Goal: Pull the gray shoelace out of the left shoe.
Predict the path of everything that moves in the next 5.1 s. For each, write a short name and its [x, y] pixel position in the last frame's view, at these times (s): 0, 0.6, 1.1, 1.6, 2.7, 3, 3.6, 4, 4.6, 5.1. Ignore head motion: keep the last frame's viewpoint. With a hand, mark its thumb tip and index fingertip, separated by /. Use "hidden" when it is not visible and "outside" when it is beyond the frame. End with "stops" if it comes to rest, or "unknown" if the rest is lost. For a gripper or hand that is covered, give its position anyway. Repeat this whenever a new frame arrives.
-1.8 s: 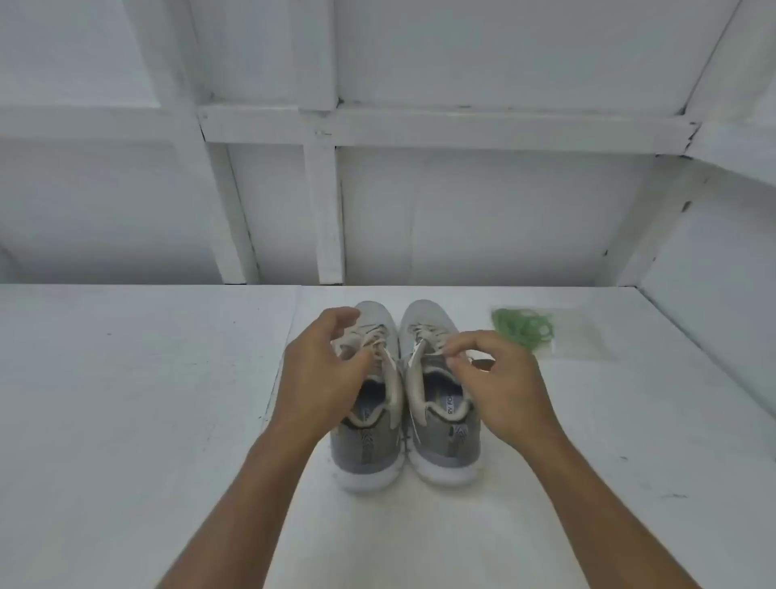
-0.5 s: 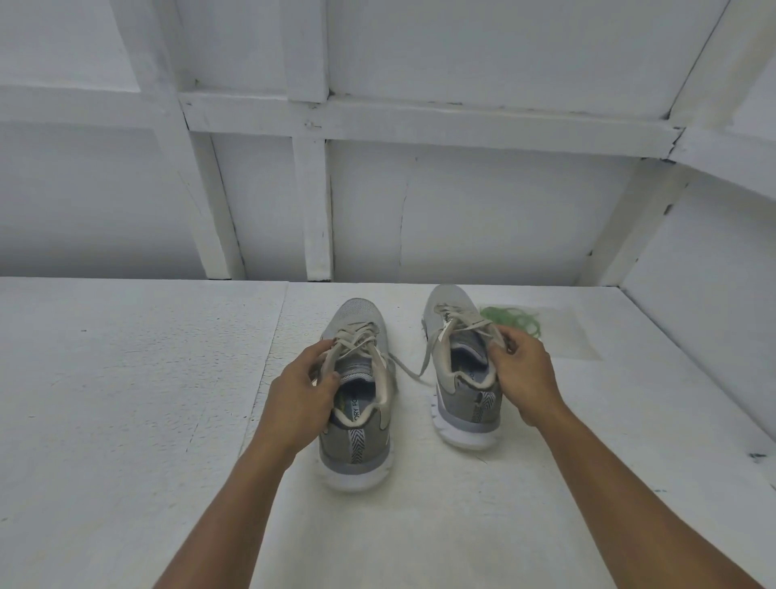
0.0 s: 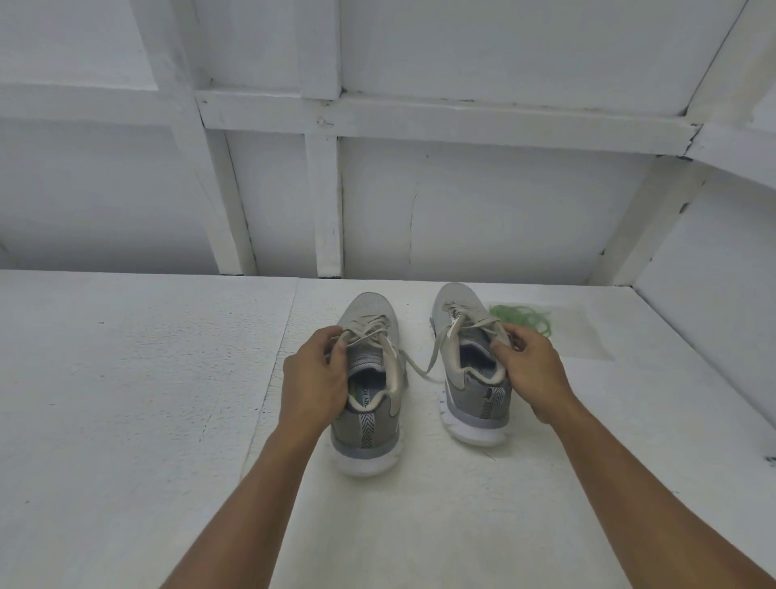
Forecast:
gray shoelace: [367, 333] [357, 330] [361, 332] [353, 335] [379, 334] [383, 332] [389, 341] [370, 328] [380, 330] [368, 330]
left hand: [343, 334]/[343, 327] [344, 334]/[343, 337] [334, 334]/[335, 338] [337, 333]/[339, 338] [373, 342]/[372, 331] [386, 350]/[378, 340] [386, 339]/[390, 324] [343, 292]/[349, 289] [368, 318]/[373, 319] [337, 320]/[339, 319]
right hand: [493, 341]/[493, 322] [372, 334]/[365, 329] [378, 313]/[383, 320] [367, 330]/[365, 332] [378, 346]/[394, 357] [393, 342]/[396, 367] [400, 338]/[399, 367] [401, 341]/[398, 369] [403, 344]/[400, 368] [396, 346]/[397, 362]

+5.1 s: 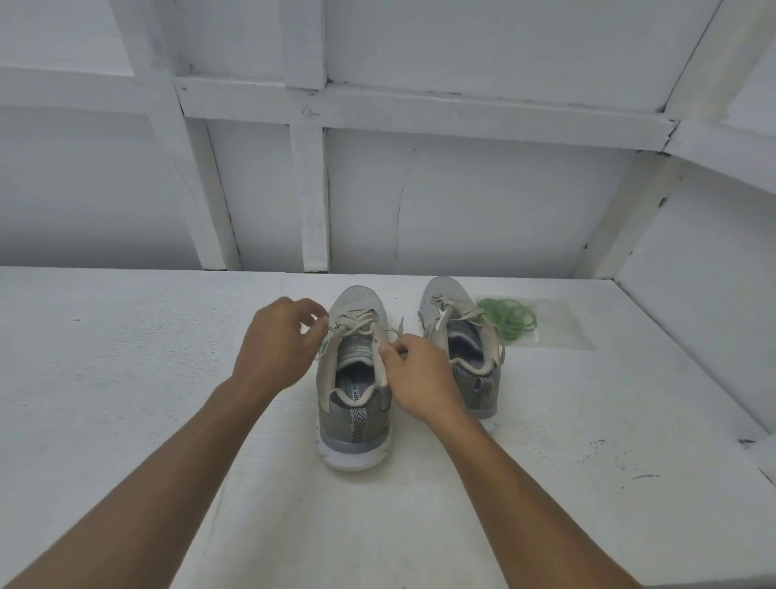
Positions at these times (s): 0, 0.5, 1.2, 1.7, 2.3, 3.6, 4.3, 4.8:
gray shoelace: [356, 323] [339, 328] [349, 319] [362, 321] [354, 320] [360, 320] [357, 318] [382, 329]
left hand: [325, 313]/[326, 313] [327, 325]/[335, 323] [322, 325]/[330, 325] [320, 326]/[327, 325] [320, 326]/[327, 325] [339, 320]/[342, 307] [331, 288]/[324, 293] [378, 318]/[381, 318]
right hand: [385, 338]/[386, 355] [343, 323]/[340, 320] [348, 322]/[342, 309] [393, 283]/[388, 264] [364, 305]/[357, 308] [366, 328]/[385, 338] [392, 326]/[385, 348] [395, 330]/[389, 349]

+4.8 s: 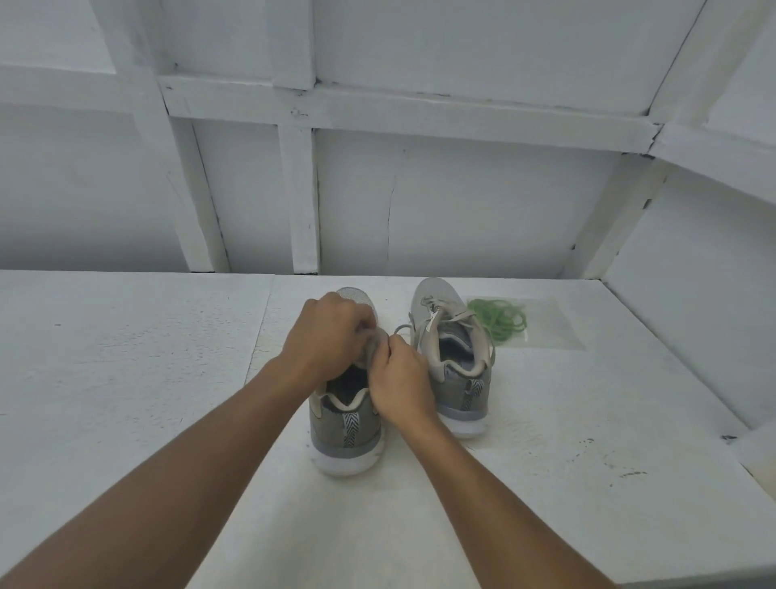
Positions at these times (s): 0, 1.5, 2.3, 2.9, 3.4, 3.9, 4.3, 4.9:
gray shoelace: [372, 332] [349, 323] [347, 320] [345, 320] [325, 332] [336, 324] [343, 322] [382, 334]
left hand: [369, 321]/[371, 320] [328, 321]/[328, 319] [309, 325]/[321, 330] [308, 324]/[319, 342] stops
right hand: [386, 332]/[380, 351] [366, 325]/[379, 324] [372, 296]/[367, 287] [362, 294]/[358, 297] [335, 328]/[331, 327] [351, 313]/[342, 299] [365, 307]/[359, 309] [426, 281]/[414, 280]

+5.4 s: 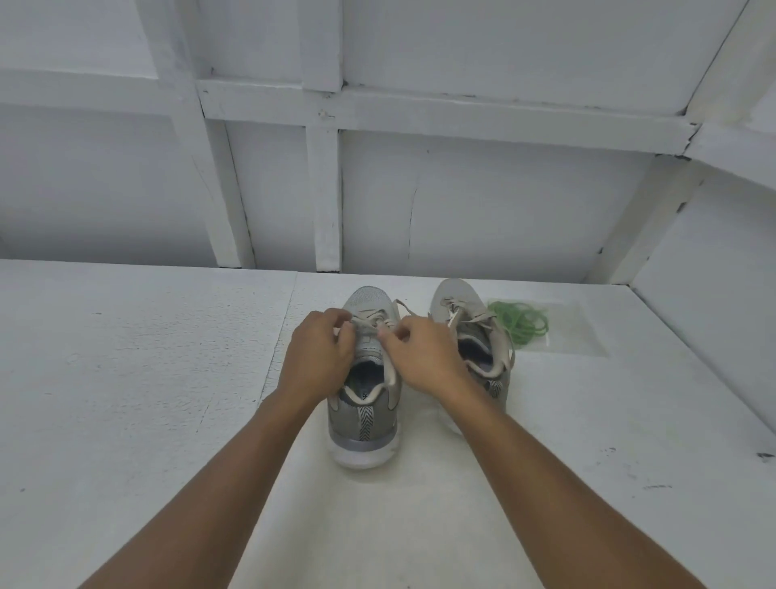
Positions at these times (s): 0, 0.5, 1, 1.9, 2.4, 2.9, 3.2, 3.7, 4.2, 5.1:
gray shoelace: [370, 319] [386, 320] [390, 322] [386, 322] [352, 314] [355, 323] [372, 320] [352, 323] [352, 319] [382, 321]
left hand: [348, 317]/[350, 311] [382, 320]/[374, 322] [384, 318]/[386, 309] [375, 309]/[382, 311] [285, 246]/[291, 248] [321, 319]/[319, 320] [360, 314]/[357, 316] [334, 316]/[343, 331] stops
right hand: [380, 322]/[391, 343] [404, 327]/[398, 353] [405, 328]/[399, 348] [407, 330]/[401, 350] [409, 331]/[402, 351] [406, 329]/[400, 349] [388, 317]/[394, 316] [367, 320]/[355, 317] [368, 319]/[355, 303] [397, 281]/[392, 279]

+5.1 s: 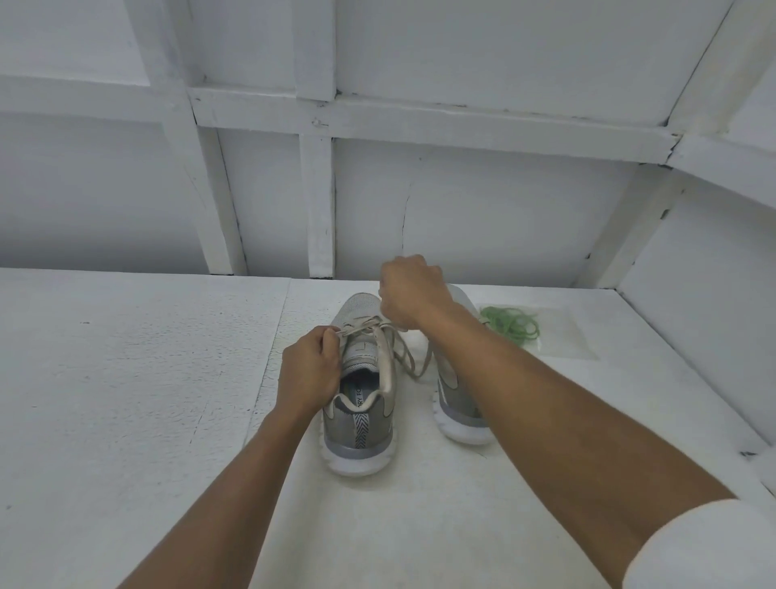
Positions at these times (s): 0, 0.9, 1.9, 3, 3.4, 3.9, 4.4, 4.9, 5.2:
gray shoelace: [377, 328] [380, 340] [387, 323] [382, 331] [381, 325] [369, 325] [356, 319] [374, 325] [354, 324]
left hand: [325, 326]/[336, 340] [325, 325]/[334, 339] [324, 327]/[333, 340] [338, 323]/[345, 327] [379, 333]/[374, 333] [355, 299]/[351, 288] [308, 274]/[303, 274] [367, 313]/[365, 314] [347, 294]/[342, 273]
right hand: [392, 289]/[386, 286] [376, 303]/[371, 286] [424, 270]/[410, 269] [380, 315]/[390, 322] [398, 327]/[392, 350] stops

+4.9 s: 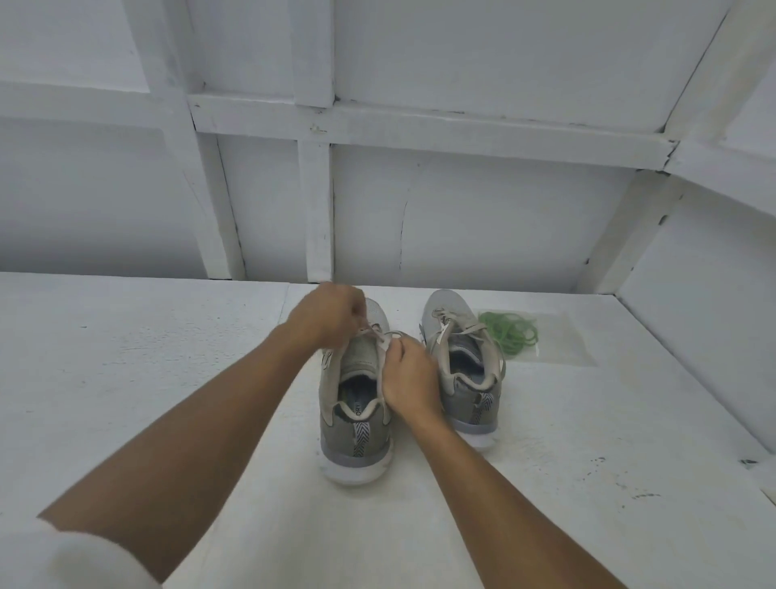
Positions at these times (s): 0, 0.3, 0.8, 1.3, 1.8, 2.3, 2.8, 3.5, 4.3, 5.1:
gray shoelace: [371, 330] [351, 329] [358, 326] [343, 334] [359, 331] [350, 335] [348, 334] [367, 328] [388, 332] [391, 332]
left hand: [365, 318]/[362, 319] [344, 299]/[340, 278] [340, 290]/[339, 292] [314, 338]/[307, 337] [349, 324]/[347, 334] [321, 334]/[338, 333] [336, 333]/[341, 338] [332, 332]/[337, 331] stops
right hand: [399, 339]/[391, 357] [399, 337]/[389, 357] [399, 338]/[389, 357] [397, 334]/[389, 352] [373, 319]/[360, 322] [363, 322]/[362, 327] [358, 329]/[357, 329] [388, 298]/[382, 294] [401, 281]/[398, 259] [417, 285]/[404, 289]

